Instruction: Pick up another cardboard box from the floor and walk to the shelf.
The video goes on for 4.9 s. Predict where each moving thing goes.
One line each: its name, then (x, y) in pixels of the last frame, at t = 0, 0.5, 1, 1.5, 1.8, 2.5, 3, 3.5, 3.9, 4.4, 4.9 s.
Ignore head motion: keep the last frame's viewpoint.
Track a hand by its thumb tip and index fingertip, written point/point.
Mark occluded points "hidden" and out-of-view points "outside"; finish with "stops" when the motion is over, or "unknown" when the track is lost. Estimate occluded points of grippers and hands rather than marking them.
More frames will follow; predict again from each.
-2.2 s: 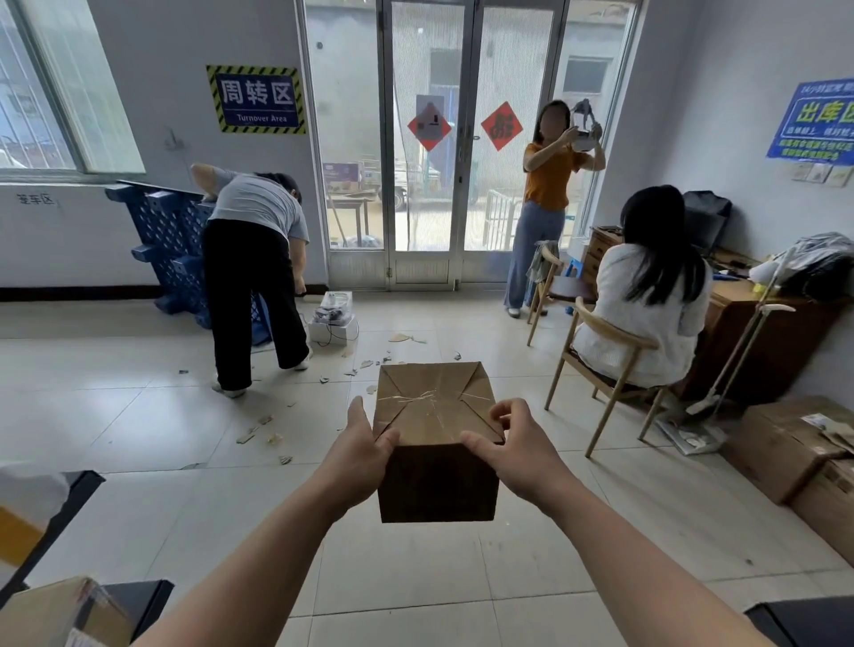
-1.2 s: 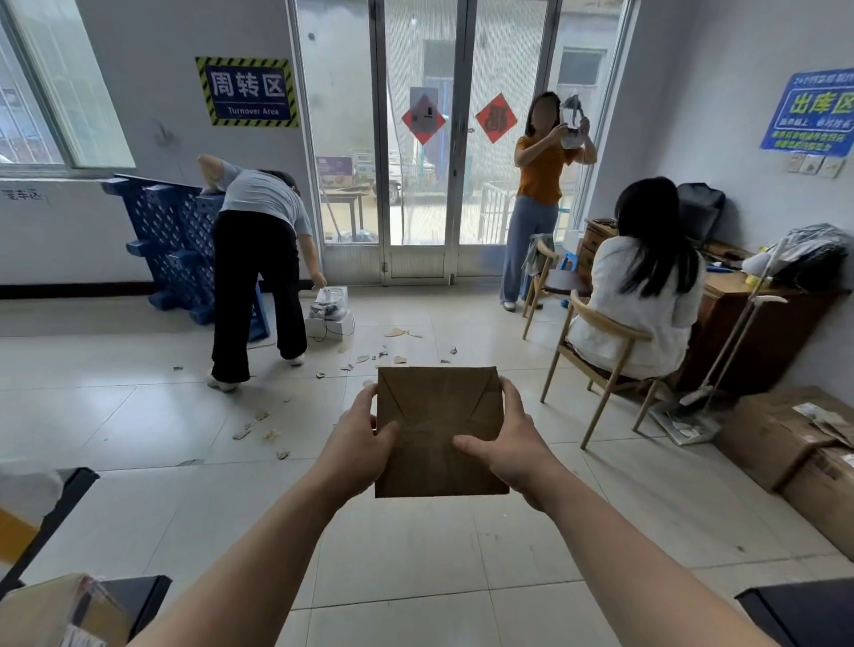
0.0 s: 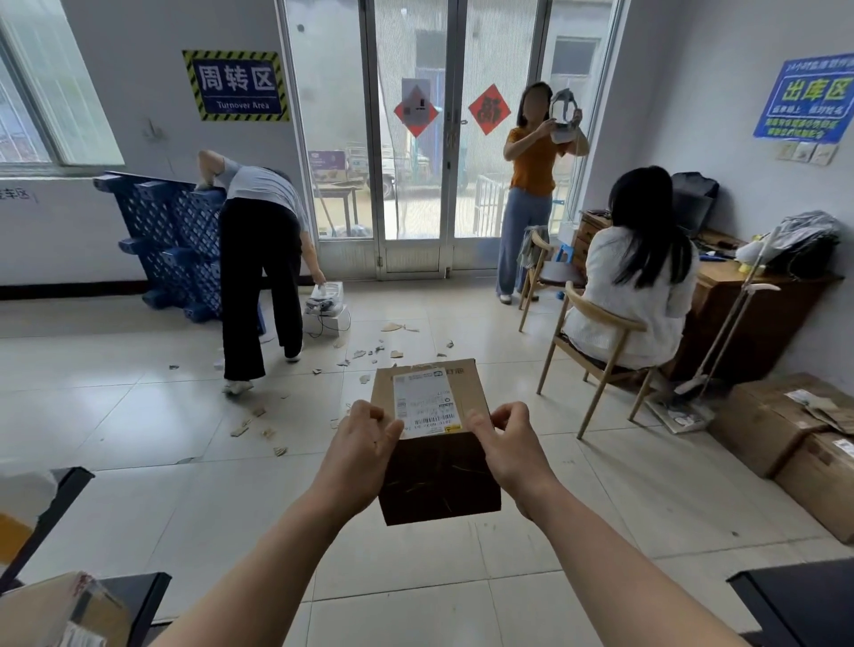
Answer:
small brown cardboard box with shipping label: (434, 440) (429, 430) (428, 422) (429, 423) (436, 431) (439, 434) (445, 416) (436, 409) (440, 404) (426, 429) (430, 420)
left hand: (396, 413)/(388, 414) (385, 420)/(370, 394) (406, 421)/(375, 377) (430, 448)/(390, 403) (429, 468)/(375, 382) (422, 471)/(363, 373) (418, 423)/(409, 376) (424, 441)/(394, 362) (415, 431)/(398, 360) (414, 430)/(392, 367) (395, 383)/(356, 337)
right hand: (475, 406)/(489, 415) (470, 414)/(475, 392) (466, 418)/(479, 392) (451, 421)/(482, 381) (464, 418)/(496, 395) (455, 421)/(501, 374) (465, 395)/(510, 373) (458, 402)/(493, 386) (460, 399)/(493, 371) (439, 420)/(479, 379) (453, 404)/(488, 381)

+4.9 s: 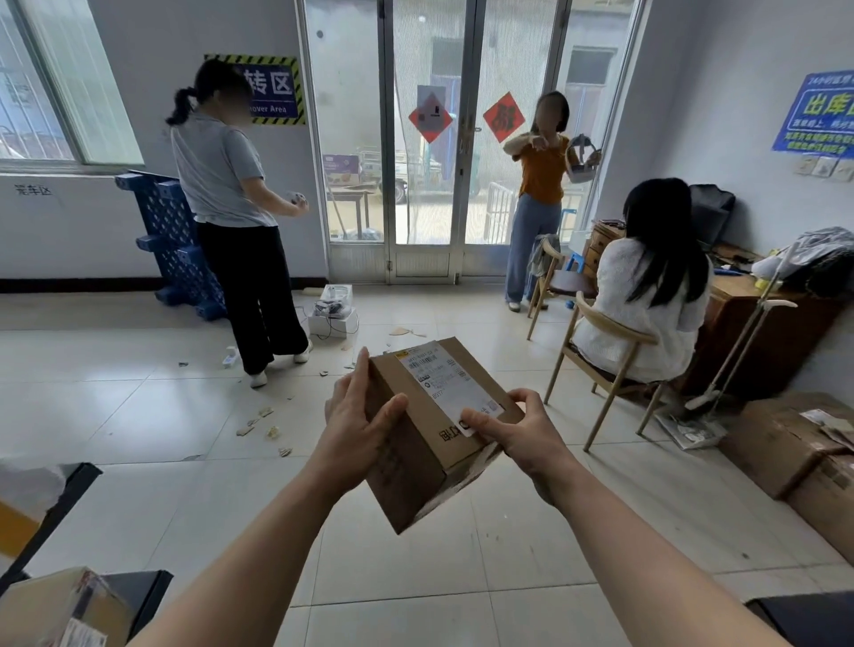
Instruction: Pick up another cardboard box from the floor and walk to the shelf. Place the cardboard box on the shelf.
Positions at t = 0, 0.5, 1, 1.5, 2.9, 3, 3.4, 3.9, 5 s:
small brown cardboard box with shipping label: (438, 432) (429, 441) (421, 443) (413, 438) (410, 441) (405, 446) (331, 551) outside hidden
left hand: (404, 393)/(366, 346) (376, 389)/(378, 360) (386, 429)/(373, 367) (372, 432)/(365, 385) (370, 455)/(342, 406) (366, 462)/(332, 417) (296, 589)/(234, 551) outside unknown
right hand: (462, 417)/(498, 394) (446, 418)/(479, 391) (431, 438)/(471, 388) (435, 440)/(464, 384) (436, 443)/(444, 383) (431, 449)/(434, 388) (363, 534)/(342, 467) outside unknown

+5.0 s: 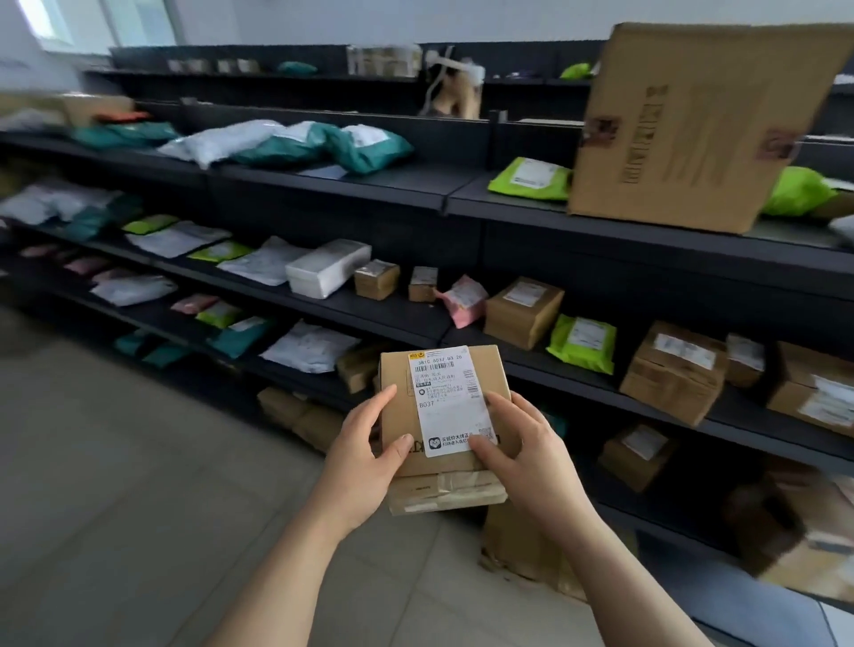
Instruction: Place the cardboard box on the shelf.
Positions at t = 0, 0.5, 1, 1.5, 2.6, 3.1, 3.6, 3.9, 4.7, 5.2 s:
small brown cardboard box with shipping label: (444, 427) (317, 365) (223, 353) (77, 332) outside outside outside outside outside outside
left hand: (406, 438)/(395, 384) (288, 382)/(263, 343) (198, 376)/(155, 346) (42, 349)/outside outside outside outside outside outside outside
right hand: (470, 436)/(483, 386) (340, 362)/(336, 325) (244, 343)/(229, 317) (104, 322)/(91, 293) outside outside outside outside outside outside

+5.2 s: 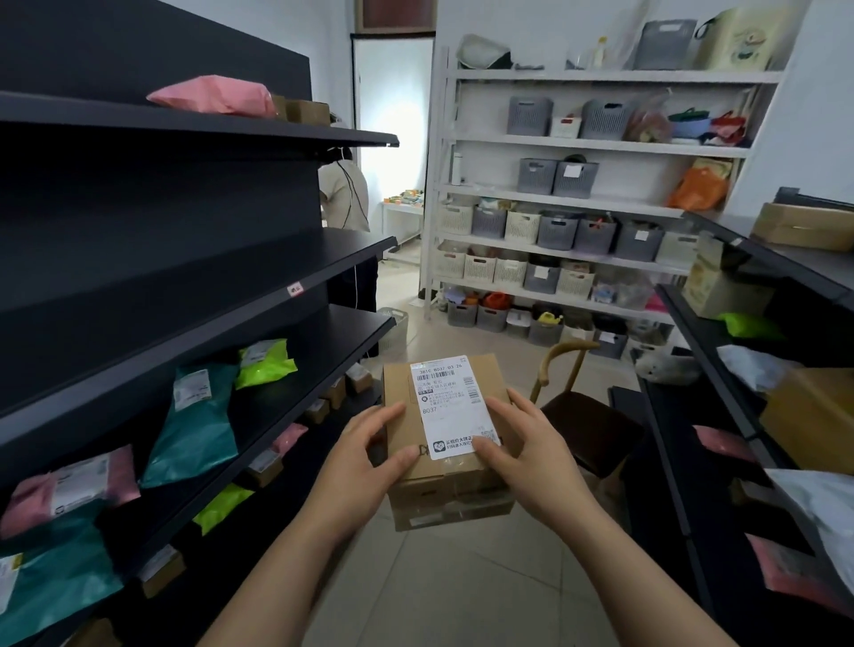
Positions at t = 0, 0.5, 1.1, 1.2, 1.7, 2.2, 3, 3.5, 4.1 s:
small brown cardboard box with shipping label: (447, 440) (401, 333) (384, 295) (387, 283) (370, 238) (314, 214) (264, 222) (265, 230) (263, 232)
left hand: (414, 446)/(403, 396) (378, 339)/(372, 306) (367, 301)/(357, 276) (370, 292)/(360, 267) (357, 243)/(338, 222) (302, 212)/(282, 190) (250, 207)/(230, 198) (242, 208)/(228, 204) (238, 204)/(222, 203)
right hand: (474, 437)/(484, 385) (421, 329)/(430, 298) (401, 291)/(402, 266) (403, 279)/(401, 254) (385, 231)/(380, 211) (328, 205)/(323, 186) (268, 202)/(260, 194) (263, 200)/(251, 199) (260, 200)/(249, 200)

